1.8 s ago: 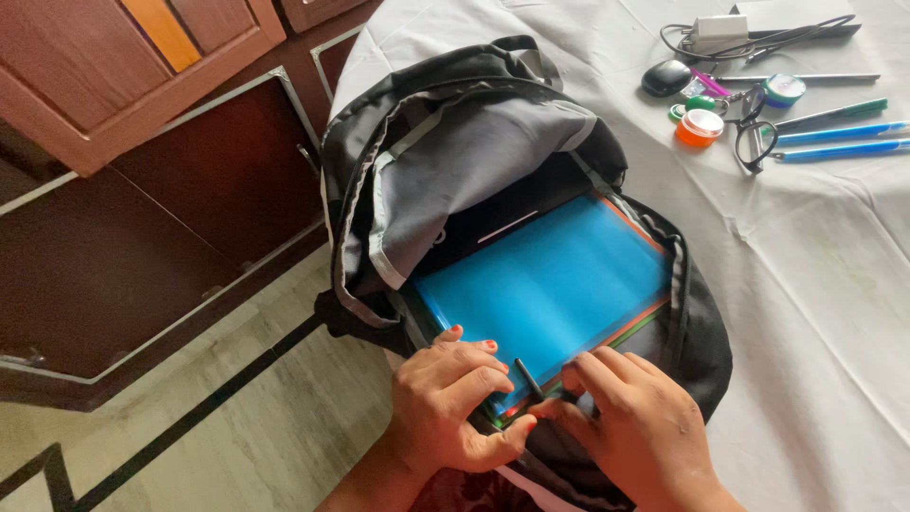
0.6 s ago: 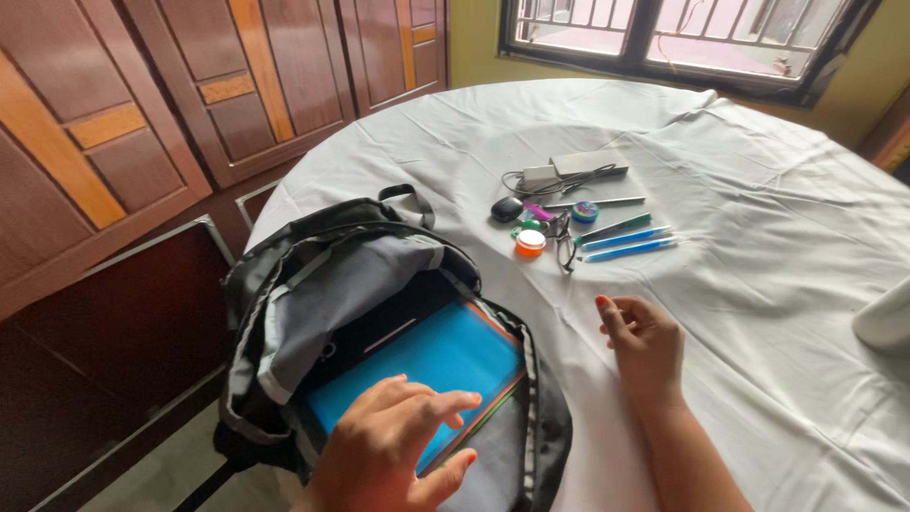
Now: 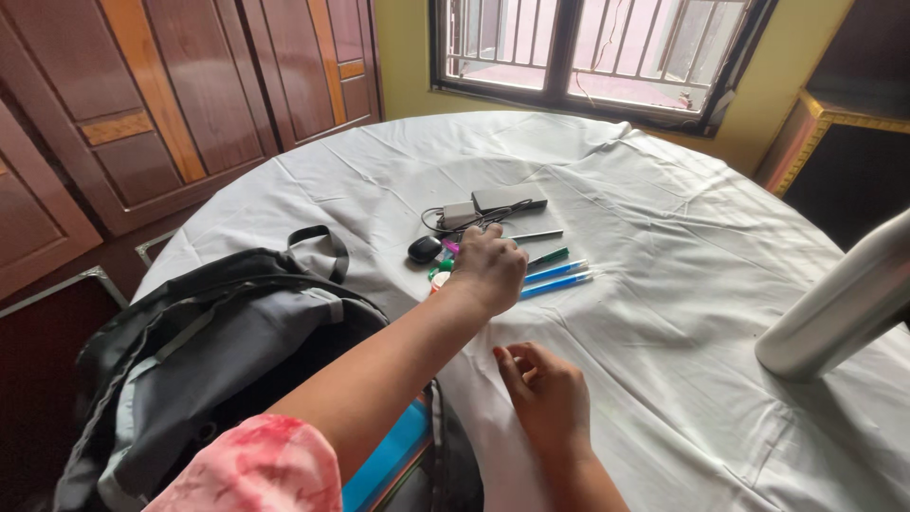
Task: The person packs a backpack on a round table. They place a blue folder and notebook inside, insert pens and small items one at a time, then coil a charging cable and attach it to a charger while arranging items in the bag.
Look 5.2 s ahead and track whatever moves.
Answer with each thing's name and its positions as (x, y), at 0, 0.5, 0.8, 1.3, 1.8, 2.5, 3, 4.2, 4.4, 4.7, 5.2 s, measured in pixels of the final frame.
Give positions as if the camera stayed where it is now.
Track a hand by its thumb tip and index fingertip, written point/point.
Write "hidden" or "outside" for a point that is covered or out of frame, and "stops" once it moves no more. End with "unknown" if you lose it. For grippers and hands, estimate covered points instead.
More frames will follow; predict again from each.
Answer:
black pen with green cap: (537, 262) (545, 261) (550, 246) (535, 309) (427, 417) outside outside outside outside outside outside
blue notebook: (384, 452) (384, 452) (384, 452) (384, 452) (384, 452) (384, 452) (384, 452) (325, 452) (318, 458) (308, 464) (308, 464)
left hand: (517, 277)/(515, 270) (522, 268)/(521, 267) (538, 258)/(522, 251) (501, 327)/(490, 320) (366, 443)/(374, 438) outside outside outside outside outside outside
right hand: (498, 355)/(506, 356) (498, 358)/(505, 360) (502, 355)/(509, 359) (573, 327)/(589, 307) (491, 414)/(475, 390) (450, 488)/(465, 485) (456, 490)/(468, 484) outside/(425, 507) outside outside outside

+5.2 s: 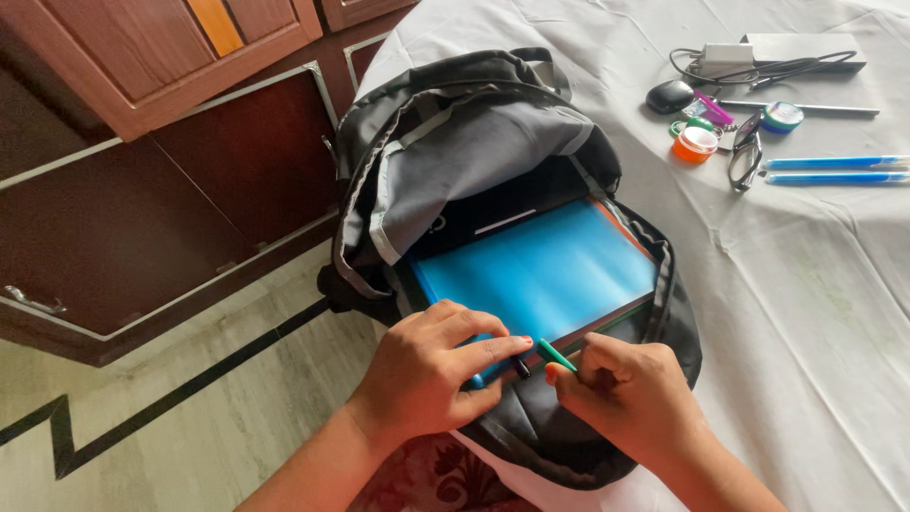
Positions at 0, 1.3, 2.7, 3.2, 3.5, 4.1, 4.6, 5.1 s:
black pen with green cap: (553, 354) (537, 355) (533, 354) stops
left hand: (504, 374)/(523, 343) (532, 396)/(504, 338) (530, 387)/(502, 344) (531, 384)/(510, 335) (525, 384)/(510, 334) (584, 376)/(561, 303) (808, 249)/(817, 178) (837, 161)/(832, 160)
right hand: (555, 376)/(604, 390) (547, 385)/(548, 339) (546, 382)/(538, 334) (547, 385)/(527, 342) (544, 378)/(543, 350) (670, 291)/(685, 280) (725, 267)/(729, 266) (729, 267)/(730, 275)

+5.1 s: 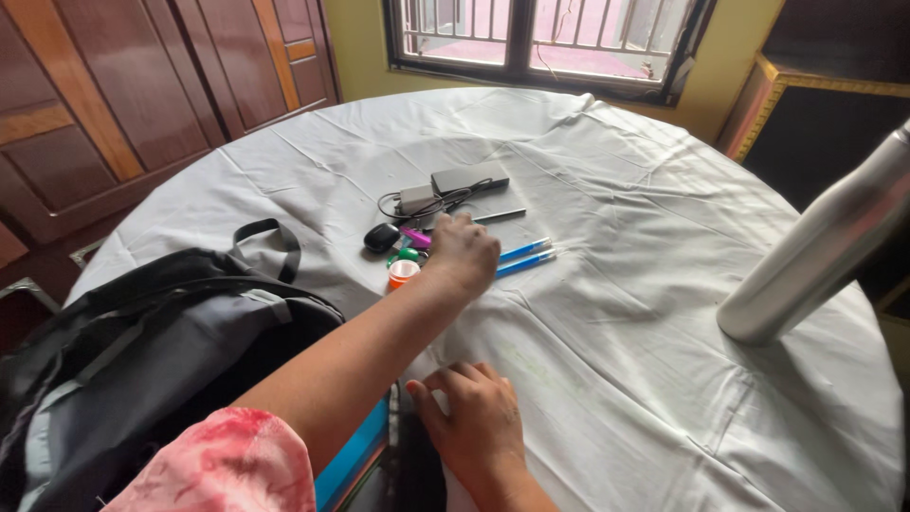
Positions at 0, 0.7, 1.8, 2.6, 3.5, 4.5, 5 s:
blue pen: (515, 252) (517, 245) (384, 460) outside outside outside outside
blue notebook: (353, 452) (353, 452) (353, 452) (295, 449) (326, 446) stops
left hand: (487, 260)/(486, 258) (465, 257)/(458, 255) outside outside outside outside outside
right hand: (414, 389)/(423, 392) (428, 381)/(445, 350) (395, 439)/(389, 439) (368, 507)/(370, 491) outside outside outside

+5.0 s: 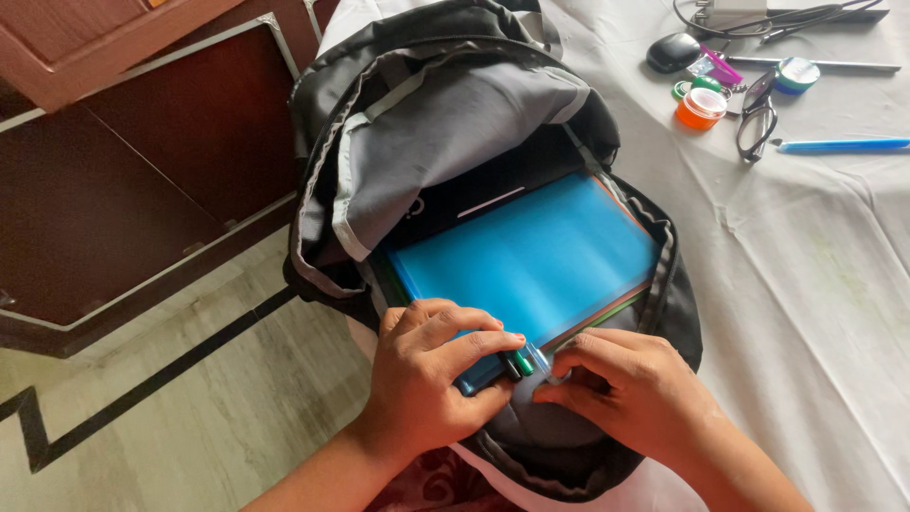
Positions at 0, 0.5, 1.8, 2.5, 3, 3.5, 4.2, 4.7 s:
blue pen: (850, 145) (850, 145) (850, 145) (850, 145) (850, 145) (889, 174) (674, 259) (664, 286)
left hand: (507, 372)/(516, 343) (506, 372)/(514, 344) (531, 392)/(514, 316) (670, 345)/(646, 224) (875, 183)/(866, 139) (887, 157)/(864, 145) (664, 273)/(656, 256) (460, 415)/(474, 363)
right hand: (545, 394)/(559, 372) (541, 384)/(550, 358) (557, 360)/(552, 342) (716, 258)/(715, 258) (703, 255)/(707, 255) (712, 252)/(711, 252) (772, 277)/(752, 236) (766, 278)/(739, 267)

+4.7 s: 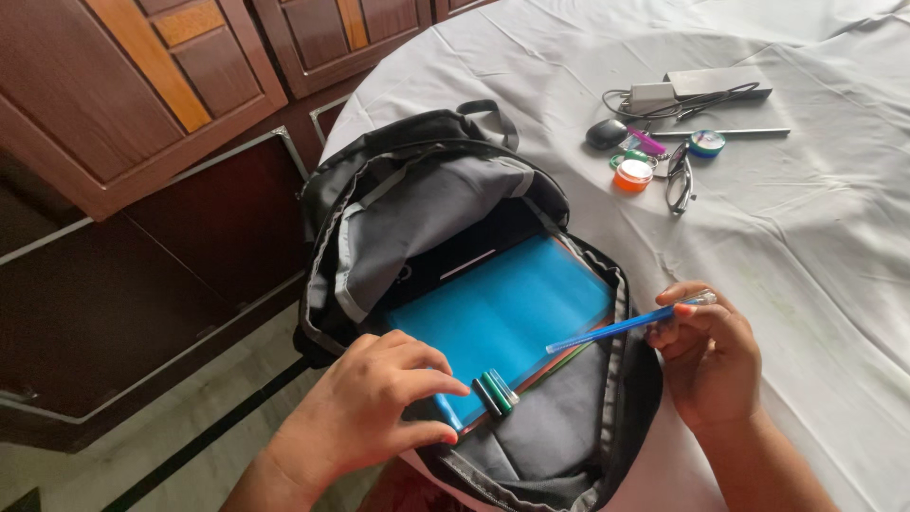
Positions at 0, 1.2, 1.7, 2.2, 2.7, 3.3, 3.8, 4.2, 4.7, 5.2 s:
blue pen: (630, 324) (573, 364) (553, 375) (544, 390) (537, 394) (529, 391) (524, 386) stops
left hand: (453, 438)/(462, 392) (473, 404)/(452, 381) (481, 432)/(475, 389) (505, 415)/(509, 363) (510, 406)/(506, 363) (506, 404)/(505, 361) stops
right hand: (694, 306)/(672, 299) (599, 375)/(599, 349) (553, 395)/(567, 372) (534, 411)/(536, 371) (547, 431)/(538, 386) (535, 419)/(533, 381) (540, 408)/(532, 379) (536, 401)/(532, 377) (536, 396)/(532, 379) (535, 391)/(535, 373)

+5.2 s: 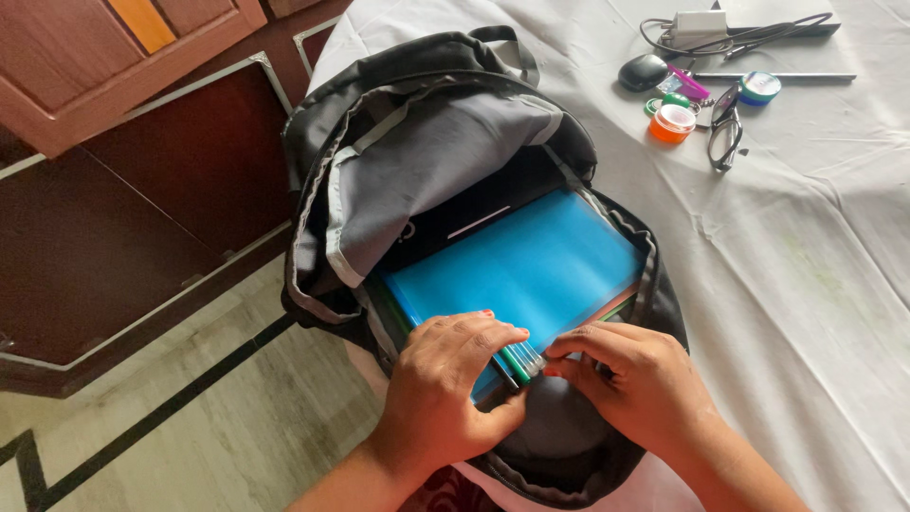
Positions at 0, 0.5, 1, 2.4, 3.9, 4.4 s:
gray pencil: (775, 75) (775, 75) (775, 75) (801, 69) (603, 277) (513, 240)
left hand: (525, 386)/(519, 331) (546, 408)/(517, 351) (691, 328)/(662, 271) (761, 65)/(748, 60) (529, 294)/(523, 278) (453, 275)/(443, 266)
right hand: (553, 368)/(554, 348) (588, 343)/(586, 319) (713, 271)/(670, 281) (672, 252)/(648, 274) (742, 255)/(704, 231) (736, 253)/(690, 248)

